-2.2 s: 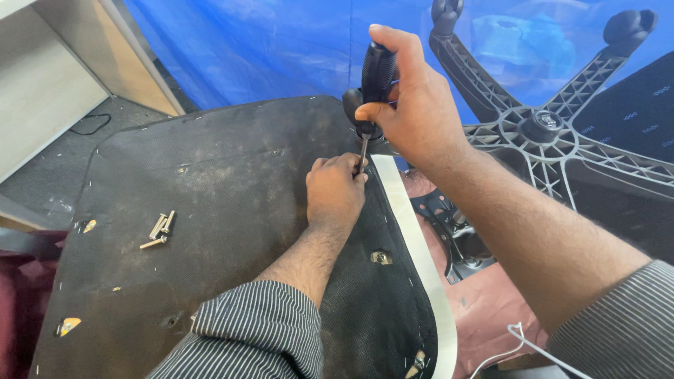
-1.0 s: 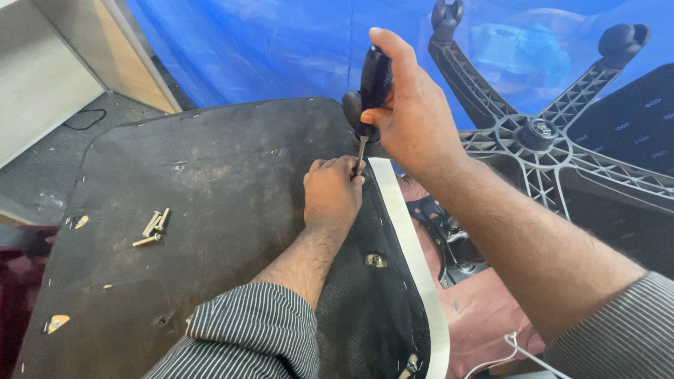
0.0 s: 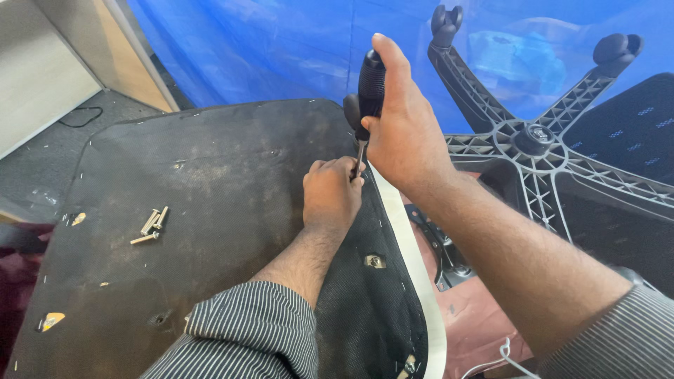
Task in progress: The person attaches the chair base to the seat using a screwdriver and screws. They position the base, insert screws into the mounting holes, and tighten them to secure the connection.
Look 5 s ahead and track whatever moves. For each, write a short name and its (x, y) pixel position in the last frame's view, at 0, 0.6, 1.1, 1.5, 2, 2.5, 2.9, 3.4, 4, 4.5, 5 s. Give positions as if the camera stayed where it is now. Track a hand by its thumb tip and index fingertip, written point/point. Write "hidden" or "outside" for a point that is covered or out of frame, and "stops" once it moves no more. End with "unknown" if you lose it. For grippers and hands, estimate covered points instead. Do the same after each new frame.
black-handled screwdriver: (368, 112) (374, 111) (369, 110) (372, 111) (369, 112) (393, 97) (365, 152) (301, 245) (332, 241) (353, 229) (353, 229)
left hand: (361, 179)/(358, 169) (361, 180)/(359, 169) (361, 178)/(358, 169) (361, 179)/(358, 168) (337, 171)/(354, 152) (334, 170)/(337, 152) (232, 199)/(233, 175) (166, 220)/(165, 206) (132, 244)/(128, 227) (150, 238)/(139, 214) (416, 190)/(416, 172)
right hand: (368, 121)/(383, 36) (366, 125)/(390, 41) (364, 120)/(381, 37) (366, 118)/(386, 32) (367, 119)/(388, 30) (383, 95)/(436, 14) (359, 140)/(407, 61) (311, 213)/(337, 154) (336, 210)/(345, 174) (337, 212)/(372, 181) (477, 218)/(495, 205)

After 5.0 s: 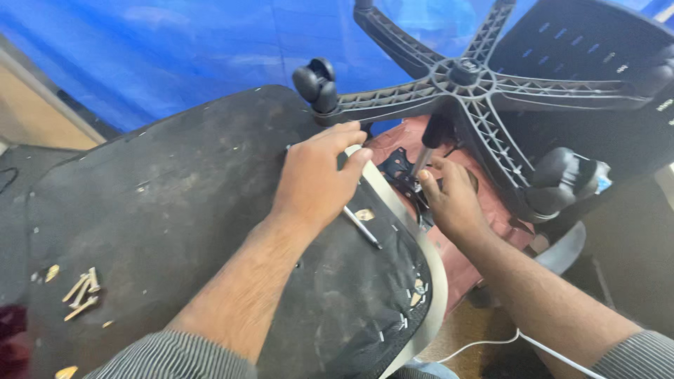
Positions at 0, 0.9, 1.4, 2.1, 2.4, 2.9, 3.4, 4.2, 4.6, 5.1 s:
wheeled chair base with gas cylinder and mounting plate: (451, 103) (432, 118) (447, 99) (435, 28) (423, 2) outside outside (77, 83) (100, 99) (111, 112)
left hand: (362, 158)/(358, 143) (450, 125)/(451, 142) (456, 87)/(461, 124) (438, 89)/(405, 37) (439, 48)/outside outside outside (83, 63)/outside (108, 90)/(51, 37) (114, 111)/(45, 45)
right hand: (422, 176)/(434, 162) (446, 167)/(433, 177) (482, 122)/(459, 137) outside outside (423, 84)/(398, 76) (315, 152)/(337, 49) (122, 309)/(147, 220) (129, 316)/(161, 233) (144, 317)/(176, 234)

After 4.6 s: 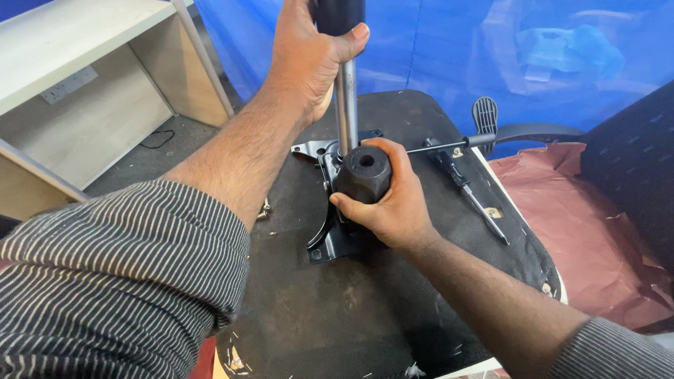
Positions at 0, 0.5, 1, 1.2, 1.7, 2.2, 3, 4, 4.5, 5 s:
wheeled chair base with gas cylinder and mounting plate: (343, 47) (343, 58) (342, 67) (342, 66) (338, 72) (342, 73) (343, 74) (341, 126) (343, 123) (341, 78)
left hand: (368, 35)/outside (367, 50)/(343, 2) (354, 89)/(307, 18) (311, 168)/(301, 147) (318, 236)/(318, 221) (322, 239)/(320, 222) (322, 239)/(320, 222) (308, 240)/(309, 232) (311, 242)/(310, 234) (261, 218)/(255, 205)
right hand: (335, 202)/(364, 148) (335, 210)/(367, 155) (340, 240)/(374, 158) (361, 235)/(386, 166) (393, 216)/(391, 198) (398, 215)/(391, 204) (397, 214)/(392, 203) (425, 214)/(413, 202) (426, 216)/(415, 204) (420, 211)/(418, 200)

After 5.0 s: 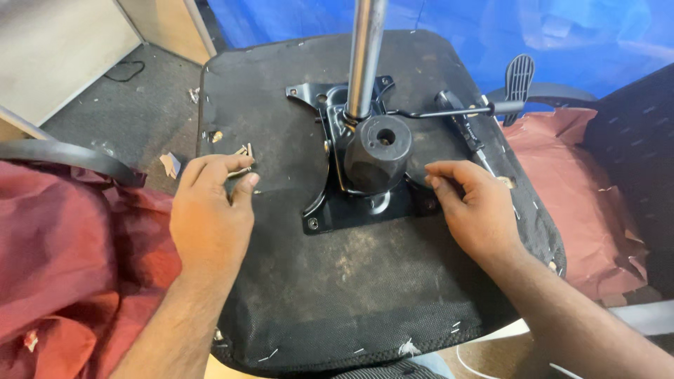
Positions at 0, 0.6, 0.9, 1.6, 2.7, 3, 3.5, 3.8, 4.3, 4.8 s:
black-handled screwdriver: (473, 143) (474, 151) (475, 155) (480, 174) (472, 136) (504, 120) (495, 110) (478, 122) (477, 122) (466, 122)
silver screw: (240, 172) (238, 174) (269, 166) (410, 195) hidden hidden hidden hidden hidden hidden
left hand: (253, 178)/(245, 163) (245, 179)/(242, 173) (274, 169)/(266, 157) (416, 197)/(408, 187) (432, 207)/(432, 200) (443, 210)/(432, 202) (434, 204)/(419, 201) (432, 206)/(415, 201) (420, 209)/(409, 204) (419, 207)/(412, 201)
right hand: (436, 181)/(434, 169) (463, 164)/(487, 144) (465, 171)/(485, 168) (484, 179)/(470, 192) (464, 161)/(453, 163) (476, 152)/(470, 148) (452, 143)/(461, 132) (438, 156)/(448, 145) (438, 178)/(429, 164) (427, 180)/(422, 174)

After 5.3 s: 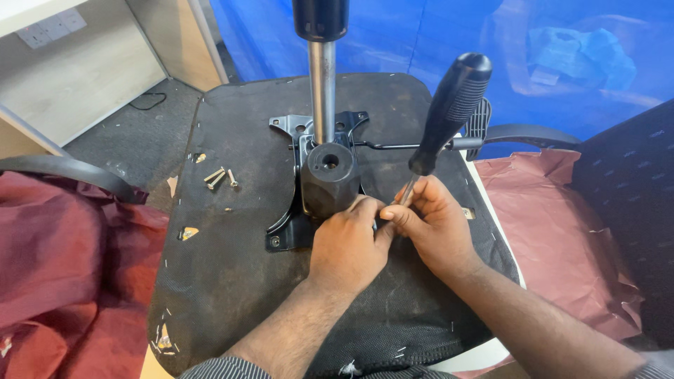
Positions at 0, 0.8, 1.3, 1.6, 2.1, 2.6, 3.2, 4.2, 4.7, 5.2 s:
black-handled screwdriver: (428, 154) (437, 155) (422, 161) (426, 162) (427, 153) (441, 156) (398, 154) (423, 156) (418, 162) (422, 158)
left hand: (394, 225)/(380, 214) (393, 222)/(386, 217) (389, 224)/(392, 213) (386, 225)/(381, 215) (391, 223)/(381, 221) (396, 223)/(386, 214) (402, 220)/(389, 223) (406, 230)/(390, 215) stops
right hand: (390, 209)/(401, 203) (405, 201)/(401, 199) (393, 208)/(408, 204) (393, 210)/(402, 201) (397, 209)/(387, 196) (393, 213)/(402, 207) (434, 150)/(511, 56) (435, 151)/(457, 68) (426, 159)/(459, 69) (431, 152)/(466, 61)

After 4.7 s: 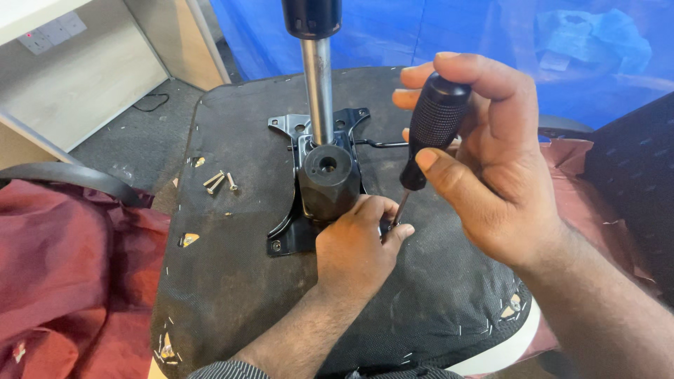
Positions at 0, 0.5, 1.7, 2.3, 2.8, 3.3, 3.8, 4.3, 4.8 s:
black-handled screwdriver: (418, 164) (422, 159) (443, 158) stops
left hand: (411, 232)/(392, 217) (407, 232)/(395, 217) (404, 227)/(401, 211) (404, 227)/(398, 212) (408, 227)/(397, 210) (412, 230)/(398, 204) (400, 232)/(400, 207) (398, 228)/(406, 208) (404, 227)/(405, 211)
right hand: (427, 160)/(459, 64) (432, 152)/(468, 55) (436, 111)/(482, 52) (440, 104)/(484, 46) (441, 107)/(476, 58) (449, 103)/(475, 62) (447, 101)/(480, 56) (446, 103)/(474, 56) (437, 107)/(463, 67)

